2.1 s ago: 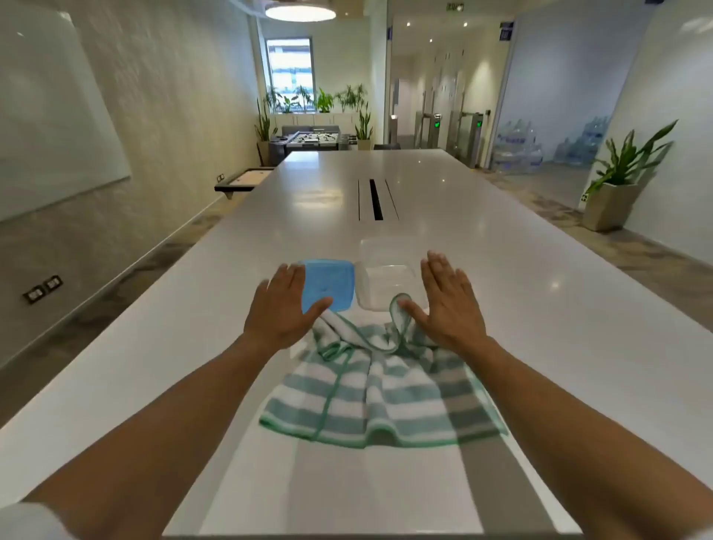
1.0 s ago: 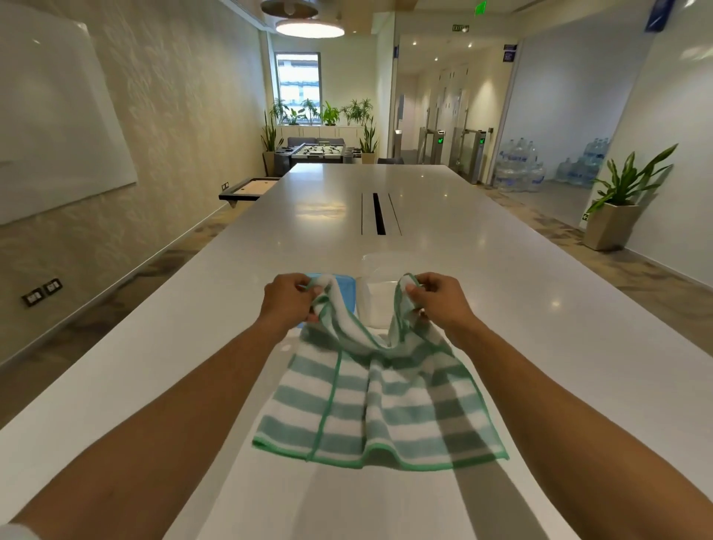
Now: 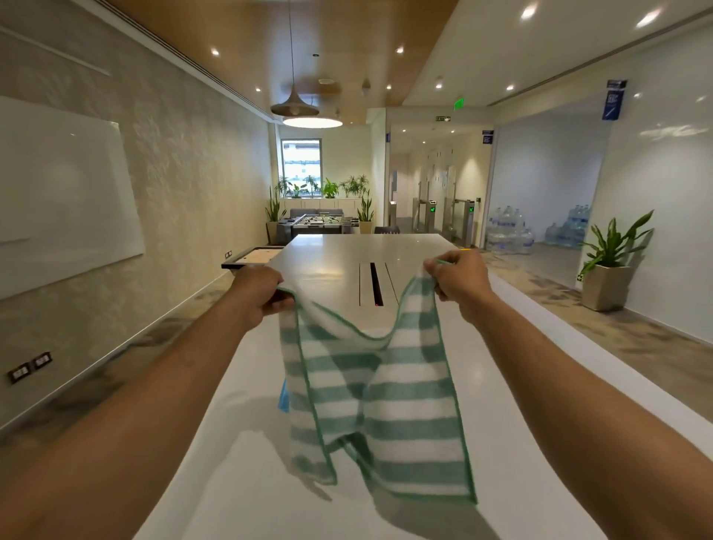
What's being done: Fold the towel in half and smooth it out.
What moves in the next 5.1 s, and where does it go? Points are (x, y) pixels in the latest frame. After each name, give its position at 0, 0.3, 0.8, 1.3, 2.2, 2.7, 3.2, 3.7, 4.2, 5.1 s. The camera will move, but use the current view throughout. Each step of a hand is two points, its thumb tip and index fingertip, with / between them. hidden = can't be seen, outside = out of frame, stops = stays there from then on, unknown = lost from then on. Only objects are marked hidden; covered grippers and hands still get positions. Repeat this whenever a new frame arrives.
green and white striped towel: (379, 390) (359, 388) (360, 384) (360, 384) (384, 361) (371, 335) (355, 329) (352, 316) (349, 360) (366, 360)
left hand: (283, 279)/(289, 272) (326, 287)/(341, 289) (369, 281)/(359, 291) (370, 277)/(358, 291) (349, 327)/(349, 316) (311, 266)/(306, 268) (291, 246)/(296, 244) (284, 234)/(288, 244) (297, 248)/(292, 252) (355, 260)/(357, 247)
right hand: (423, 260)/(425, 269) (380, 279)/(383, 279) (371, 281)/(368, 277) (372, 275)/(361, 279) (431, 236)/(425, 233) (443, 236)/(436, 235) (438, 242)/(432, 238) (431, 246)/(424, 243) (430, 256)/(418, 251) (355, 241)/(362, 235)

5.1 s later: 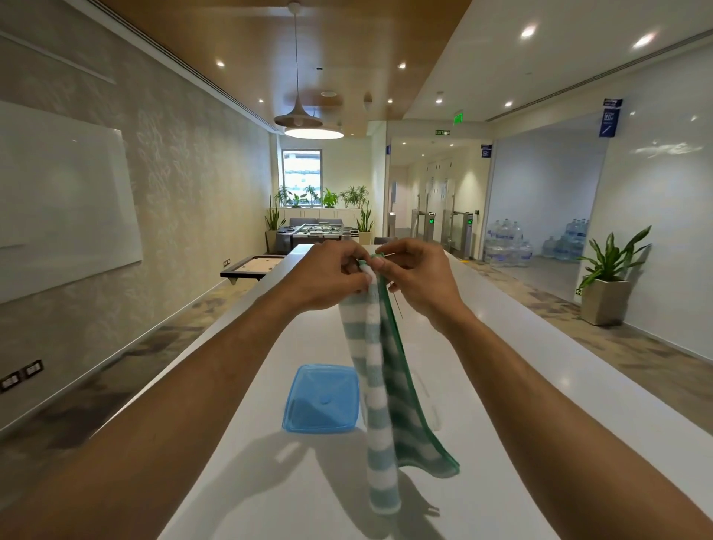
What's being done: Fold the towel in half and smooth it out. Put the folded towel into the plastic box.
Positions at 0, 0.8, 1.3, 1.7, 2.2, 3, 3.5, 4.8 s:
green and white striped towel: (385, 384) (385, 379) (365, 335) (376, 332) (376, 346) (366, 381) (361, 380) (388, 366)
left hand: (370, 277)/(372, 264) (376, 265)/(373, 258) (337, 231)/(334, 228) (301, 250)/(295, 246) (277, 292)/(276, 291) (341, 306)/(340, 303) (372, 300)/(372, 300) (363, 398)/(367, 371)
right hand: (371, 257)/(377, 251) (371, 270)/(379, 248) (391, 372)/(392, 345) (453, 349)/(448, 343) (478, 316)/(469, 313) (401, 311)/(405, 308) (382, 299)/(371, 313) (407, 309)/(393, 296)

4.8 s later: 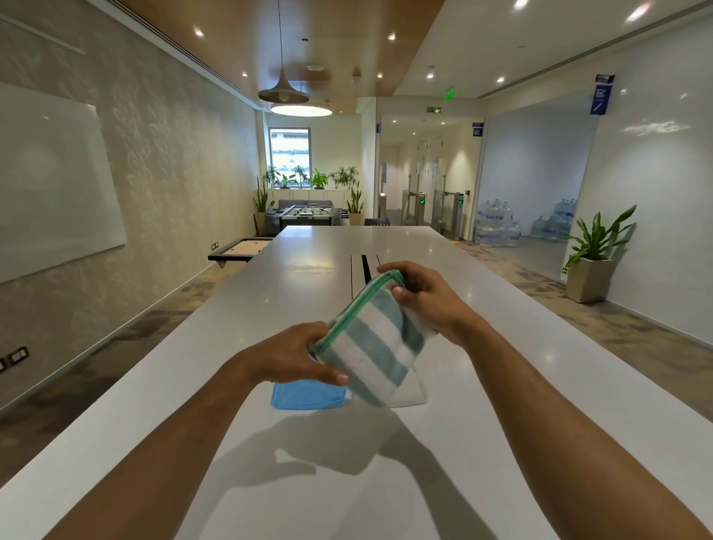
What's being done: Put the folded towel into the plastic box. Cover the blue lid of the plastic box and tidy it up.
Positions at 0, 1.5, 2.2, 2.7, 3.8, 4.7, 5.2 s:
green and white striped towel: (373, 342) (295, 353) (404, 303) (393, 317) (386, 334) stops
blue plastic lid: (307, 379) (307, 379) (307, 379) (307, 379) (312, 374) (337, 288) (373, 336)
left hand: (348, 373)/(352, 347) (354, 336)/(347, 309) (361, 333)/(352, 336) (356, 340)/(354, 338) (352, 371)/(332, 366) (305, 281)/(311, 288) (334, 330)/(335, 343)
right hand: (392, 285)/(378, 272) (353, 355)/(352, 341) (414, 308)/(425, 311) (384, 339)/(407, 328) (407, 338)/(416, 327) (402, 319)/(401, 331) (406, 333)/(407, 341)

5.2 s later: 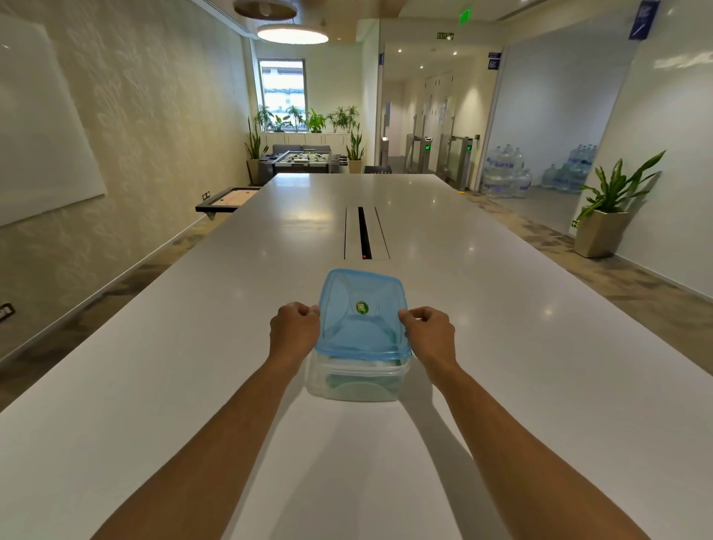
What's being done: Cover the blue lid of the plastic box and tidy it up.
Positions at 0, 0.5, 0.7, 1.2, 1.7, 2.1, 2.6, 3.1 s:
green and white striped towel: (363, 367) (363, 367) (363, 367) (360, 341) (362, 342) (362, 351) (361, 355) (359, 345)
blue plastic lid: (362, 314) (362, 328) (362, 331) (362, 331) (362, 333) (360, 336) (359, 333) (357, 323)
left hand: (313, 306)/(314, 322) (315, 319)/(314, 336) (317, 323)/(316, 337) (323, 287)/(322, 313) (334, 285)/(339, 303) (334, 289)/(339, 303) (319, 279)/(326, 308) (333, 320)/(338, 310)
right hand: (403, 310)/(405, 318) (400, 323)/(403, 330) (399, 323)/(404, 326) (400, 293)/(400, 315) (393, 284)/(390, 304) (392, 290)/(387, 305) (409, 282)/(400, 309) (388, 317)/(381, 314)

